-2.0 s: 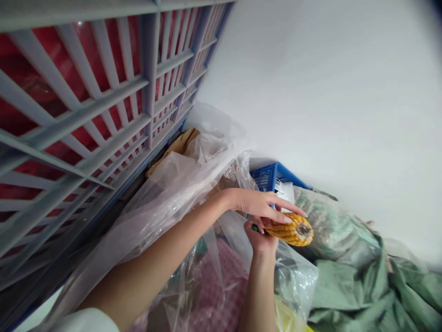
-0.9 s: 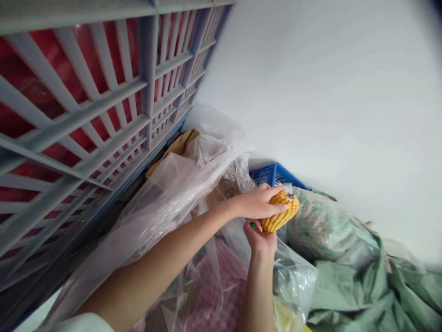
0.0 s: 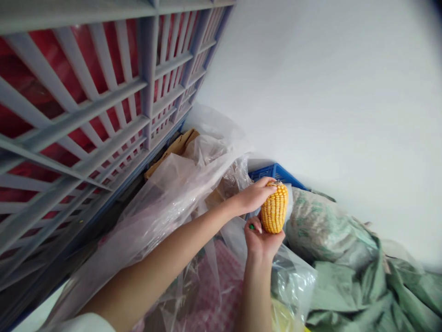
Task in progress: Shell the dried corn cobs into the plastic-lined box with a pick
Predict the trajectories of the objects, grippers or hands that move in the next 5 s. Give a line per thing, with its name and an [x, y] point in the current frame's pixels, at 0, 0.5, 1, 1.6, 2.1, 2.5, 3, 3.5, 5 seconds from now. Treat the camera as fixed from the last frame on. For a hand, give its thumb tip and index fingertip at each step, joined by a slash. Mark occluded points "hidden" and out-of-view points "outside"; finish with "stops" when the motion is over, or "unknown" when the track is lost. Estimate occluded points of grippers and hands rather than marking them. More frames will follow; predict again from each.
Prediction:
left hand: [278, 188]/[281, 184] [268, 178]/[273, 179] [270, 181]/[276, 181] [277, 186]/[276, 187] [268, 180]/[269, 186] [264, 179]/[266, 189] [258, 180]/[259, 192] [280, 188]/[268, 192] [280, 197]/[271, 200]
right hand: [276, 223]/[272, 217] [281, 220]/[272, 219] [280, 220]/[270, 220] [281, 222]/[275, 220] [281, 222]/[274, 222] [282, 223]/[275, 224] [276, 219]/[271, 219] [283, 215]/[275, 212] [279, 215]/[271, 210]

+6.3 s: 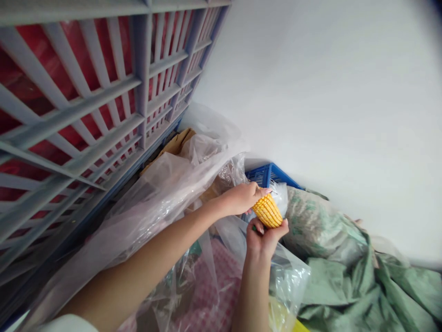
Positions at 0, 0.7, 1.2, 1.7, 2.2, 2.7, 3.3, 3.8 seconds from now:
yellow dried corn cob: [267, 209] [271, 199] [246, 190] [250, 188] [241, 192] [231, 198] [217, 201] [218, 206]
green-handled metal pick: hidden hidden [270, 220] [264, 207] [259, 211] hidden hidden hidden
left hand: [272, 189]/[262, 198] [286, 220]/[272, 189] [264, 196]/[244, 171] [254, 203]/[250, 180] [238, 201]/[245, 182] [230, 206]/[233, 190] [220, 211]/[217, 196] [225, 218]/[218, 202]
right hand: [284, 217]/[273, 216] [291, 217]/[271, 203] [285, 210]/[277, 201] [268, 208]/[261, 205] [261, 211]/[254, 213] unknown

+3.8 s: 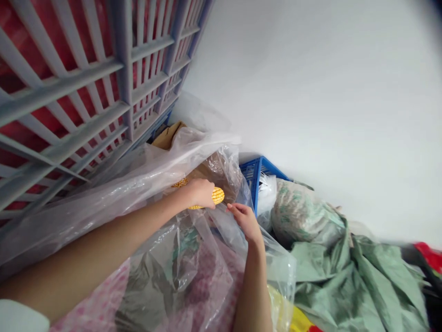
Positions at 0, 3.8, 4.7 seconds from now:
yellow dried corn cob: [209, 196] [242, 191] [236, 182]
left hand: [215, 208]/[209, 193] [251, 180]/[250, 184] [252, 170]/[243, 172]
right hand: [229, 204]/[226, 212] [262, 188]/[251, 186] [273, 186]/[263, 192]

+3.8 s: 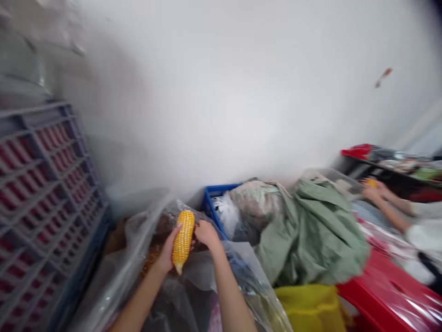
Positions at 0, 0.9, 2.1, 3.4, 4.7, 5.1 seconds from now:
yellow dried corn cob: [183, 240] [173, 238] [171, 243] [163, 254] [164, 251] [164, 246]
green-handled metal pick: hidden [201, 223] [196, 223] [182, 234] [180, 234] [191, 229]
left hand: [181, 227]/[188, 229] [176, 222]/[178, 225] [175, 225]/[180, 232] [174, 236]/[174, 243] [171, 232]/[173, 239] [171, 229]/[173, 238]
right hand: [193, 226]/[189, 229] [194, 220]/[195, 228] [197, 223]/[198, 231] [182, 234]/[180, 241] [182, 239]/[181, 243] [193, 227]/[190, 233]

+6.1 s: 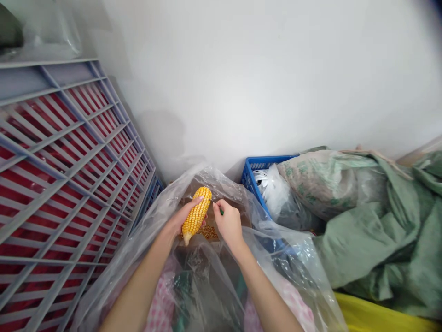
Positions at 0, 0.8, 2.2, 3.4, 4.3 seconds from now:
green-handled metal pick: [219, 207] [224, 205] [220, 207] [220, 199] [227, 198]
left hand: [203, 198]/[207, 209] [195, 192]/[205, 202] [209, 201]/[209, 206] [203, 196]/[207, 203] [200, 194]/[204, 205]
right hand: [217, 204]/[214, 211] [216, 199]/[214, 207] [218, 206]/[218, 212] [218, 199]/[215, 204] [218, 196]/[218, 199]

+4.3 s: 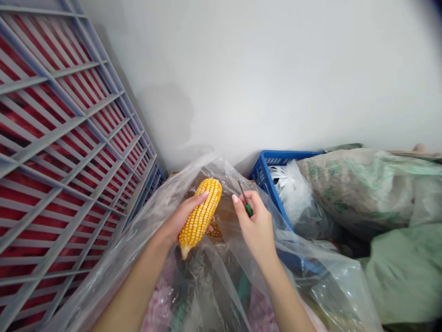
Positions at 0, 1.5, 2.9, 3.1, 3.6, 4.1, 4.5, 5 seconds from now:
yellow dried corn cob: [201, 215] [204, 213] [202, 214] [205, 215] [207, 211] [202, 215] [211, 214] [202, 211]
green-handled metal pick: [247, 203] [256, 197] [233, 219] [228, 215] [221, 207] [235, 216] [225, 210] [237, 200]
left hand: [209, 194]/[213, 206] [209, 195]/[214, 202] [214, 202]/[215, 201] [217, 203]/[216, 201] [214, 192]/[216, 194] [215, 200]/[215, 202] [218, 195]/[221, 196] [207, 191]/[214, 202]
right hand: [234, 200]/[233, 202] [240, 193]/[243, 193] [228, 214]/[227, 224] [227, 215]/[226, 224] [223, 211]/[219, 216] [229, 213]/[226, 223] [227, 211]/[224, 218] [236, 202]/[230, 211]

